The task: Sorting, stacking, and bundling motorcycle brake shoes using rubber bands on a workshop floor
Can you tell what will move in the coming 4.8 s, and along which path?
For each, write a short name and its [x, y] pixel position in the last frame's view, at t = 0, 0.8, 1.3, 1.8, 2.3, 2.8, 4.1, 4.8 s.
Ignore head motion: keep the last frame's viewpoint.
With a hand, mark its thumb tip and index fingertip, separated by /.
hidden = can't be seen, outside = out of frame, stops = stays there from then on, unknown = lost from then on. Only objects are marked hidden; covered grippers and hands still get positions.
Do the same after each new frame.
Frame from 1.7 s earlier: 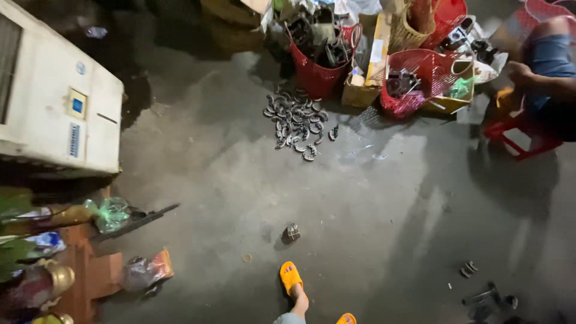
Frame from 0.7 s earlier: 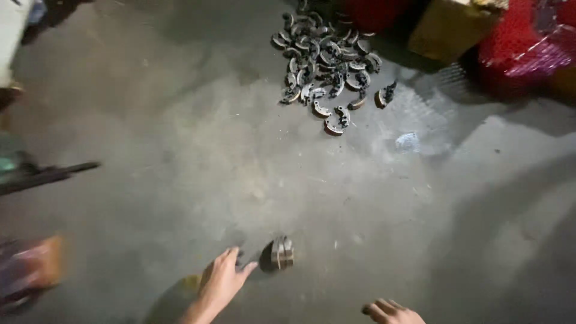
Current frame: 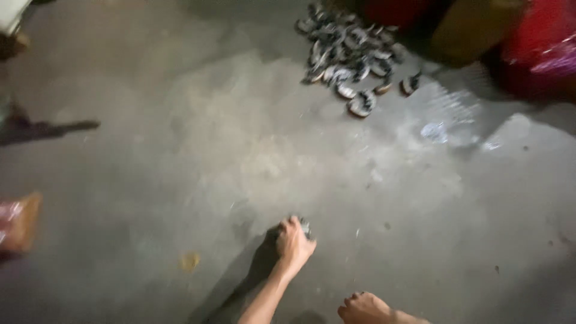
banded bundle of brake shoes: [299, 230] [298, 239] [164, 205] [132, 181] [135, 194] stops
left hand: [311, 239]/[294, 224] [307, 243]/[295, 222] [189, 207]/[184, 197] [155, 192]/[144, 174] [180, 202]/[172, 192] [201, 223]/[188, 213] [214, 232]/[214, 207] [362, 167]/[365, 152]
right hand: [348, 312]/[350, 312] outside/[350, 323] unknown

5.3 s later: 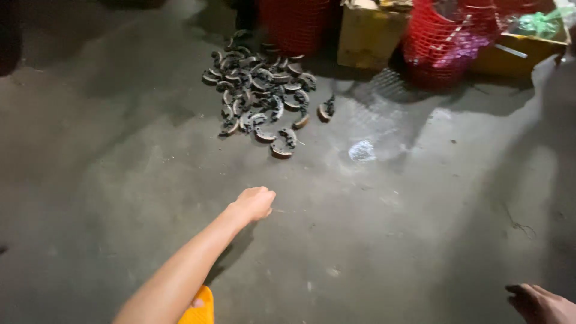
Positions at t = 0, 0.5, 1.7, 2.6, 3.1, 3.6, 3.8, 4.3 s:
pile of loose brake shoes: [259, 92] [259, 92] [284, 114] [288, 147] [293, 153] [286, 160] [284, 164] [282, 166]
left hand: [265, 207]/[262, 205] [217, 153]/[206, 143] [183, 174]/[170, 170] [180, 185]/[167, 180] [177, 190]/[163, 182] [174, 188]/[161, 184] stops
right hand: [517, 305]/[512, 291] [436, 251]/[440, 246] [249, 81]/[256, 69] [277, 110]/[275, 102] [265, 125]/[277, 114] [287, 94]/[296, 77] [289, 97]/[294, 85] [301, 112]/[310, 104]

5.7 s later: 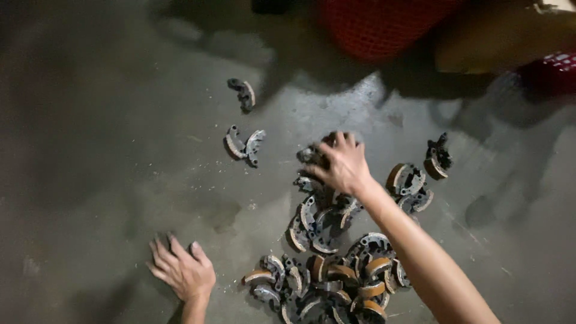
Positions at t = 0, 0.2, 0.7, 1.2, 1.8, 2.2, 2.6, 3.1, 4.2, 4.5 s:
pile of loose brake shoes: [337, 252] [327, 266] [326, 280] [300, 283] [308, 281] [317, 279] [366, 277] [345, 272] [298, 250] [280, 263]
left hand: [195, 245]/[170, 236] [193, 243]/[168, 232] [194, 238]/[171, 226] [186, 239]/[161, 228] [165, 249]/[138, 241] [159, 240]/[135, 235] [327, 203]/[319, 187] [384, 199]/[385, 184] [340, 222]/[351, 206] [314, 254]/[318, 234]
right hand: [308, 164]/[316, 141] [305, 196]/[307, 180] [303, 297]/[299, 276] [226, 141]/[228, 122] [384, 148]/[405, 134] [364, 179]/[368, 156] [411, 194]/[418, 182] [410, 229]/[415, 209] [354, 239]/[365, 217] [325, 267]/[330, 242]

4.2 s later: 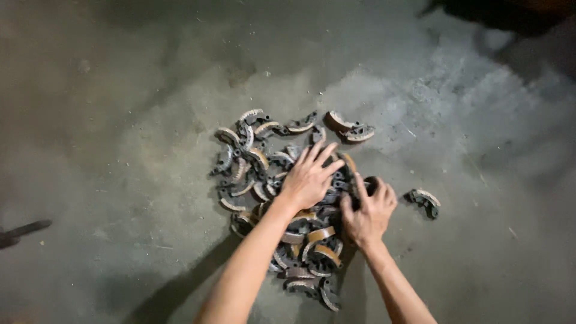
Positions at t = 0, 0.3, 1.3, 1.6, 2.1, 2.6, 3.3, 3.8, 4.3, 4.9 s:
pile of loose brake shoes: [288, 202] [268, 213] [231, 207] [228, 228] [214, 245] [212, 234] stops
pair of curved brake shoes: [349, 129] [349, 129] [349, 129] [349, 129] [349, 129] [314, 96] hidden hidden hidden hidden
curved brake shoe: [302, 123] [302, 123] [302, 123] [302, 123] [302, 123] [302, 123] [302, 123] [302, 123] [267, 92] hidden
curved brake shoe: [424, 202] [424, 202] [424, 202] [424, 202] [424, 202] [424, 202] [424, 202] [424, 202] [424, 202] [379, 150]
left hand: [330, 176]/[341, 160] [300, 204]/[306, 185] [231, 140]/[220, 106] [219, 177]/[213, 145] [190, 223]/[180, 188] [195, 213]/[184, 180] [200, 205]/[187, 172] [204, 202]/[189, 172] [197, 199]/[184, 165] [196, 207]/[180, 172]
right hand: [343, 195]/[354, 172] [311, 219]/[317, 193] [231, 123]/[232, 98] [222, 158]/[222, 139] [197, 214]/[197, 204] [307, 107]/[314, 81] [226, 220]/[239, 216] [262, 163]/[268, 145] [259, 91]/[276, 85] [384, 157]/[396, 146]

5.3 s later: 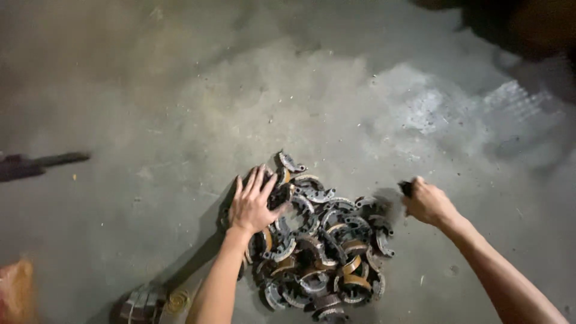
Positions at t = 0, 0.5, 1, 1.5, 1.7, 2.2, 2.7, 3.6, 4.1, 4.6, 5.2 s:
banded bundle of brake shoes: [144, 305] [144, 305] [144, 305] [144, 305] [144, 305] [144, 305] [145, 249] [95, 251] [128, 239] stops
clear plastic bag of rubber bands: [15, 293] [15, 293] [15, 293] [15, 293] [15, 293] [15, 293] [15, 293] [15, 293] [15, 293] outside outside
left hand: [289, 205]/[276, 175] [285, 191]/[281, 169] [276, 203]/[266, 173] [237, 271]/[218, 237] [277, 293]/[253, 257] [132, 280]/[116, 267] [163, 258]/[138, 244] [97, 271]/[53, 260] outside outside outside
right hand: [399, 206]/[412, 194] [353, 211]/[361, 197] [411, 203]/[413, 195] [341, 219]/[342, 216] [311, 215]/[311, 206] [320, 190]/[330, 181] [333, 234]/[343, 234] [298, 275]/[302, 270] [348, 310]/[344, 293] unknown

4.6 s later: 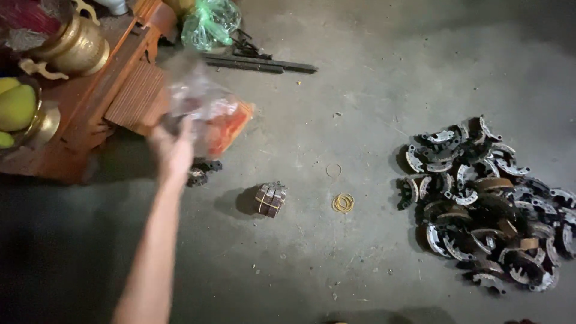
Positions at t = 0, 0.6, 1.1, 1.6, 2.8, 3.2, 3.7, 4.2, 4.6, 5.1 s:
banded bundle of brake shoes: [270, 199] [270, 199] [273, 198] [254, 211] hidden [342, 141] [342, 141] [342, 141] [302, 140] [323, 178]
bunch of yellow rubber bands: [343, 203] [343, 203] [343, 203] [343, 203] [343, 203] [354, 199] [370, 193] [372, 231] [367, 233] [367, 233]
clear plastic bag of rubber bands: [209, 112] [206, 261] [211, 238] [211, 238] [211, 238] [211, 238] [211, 238] [211, 238] [211, 238] hidden
single thin rubber band: [334, 170] [334, 170] [334, 170] [334, 170] [348, 181] hidden hidden hidden hidden hidden
left hand: [190, 120]/[180, 125] [203, 244]/[195, 223] [300, 212]/[278, 189] [272, 228]/[252, 202] [344, 178]/[344, 170] [344, 178]/[350, 174] [350, 169]/[350, 162] [372, 240]/[372, 231] [315, 178]/[290, 155] [295, 190]/[283, 173]

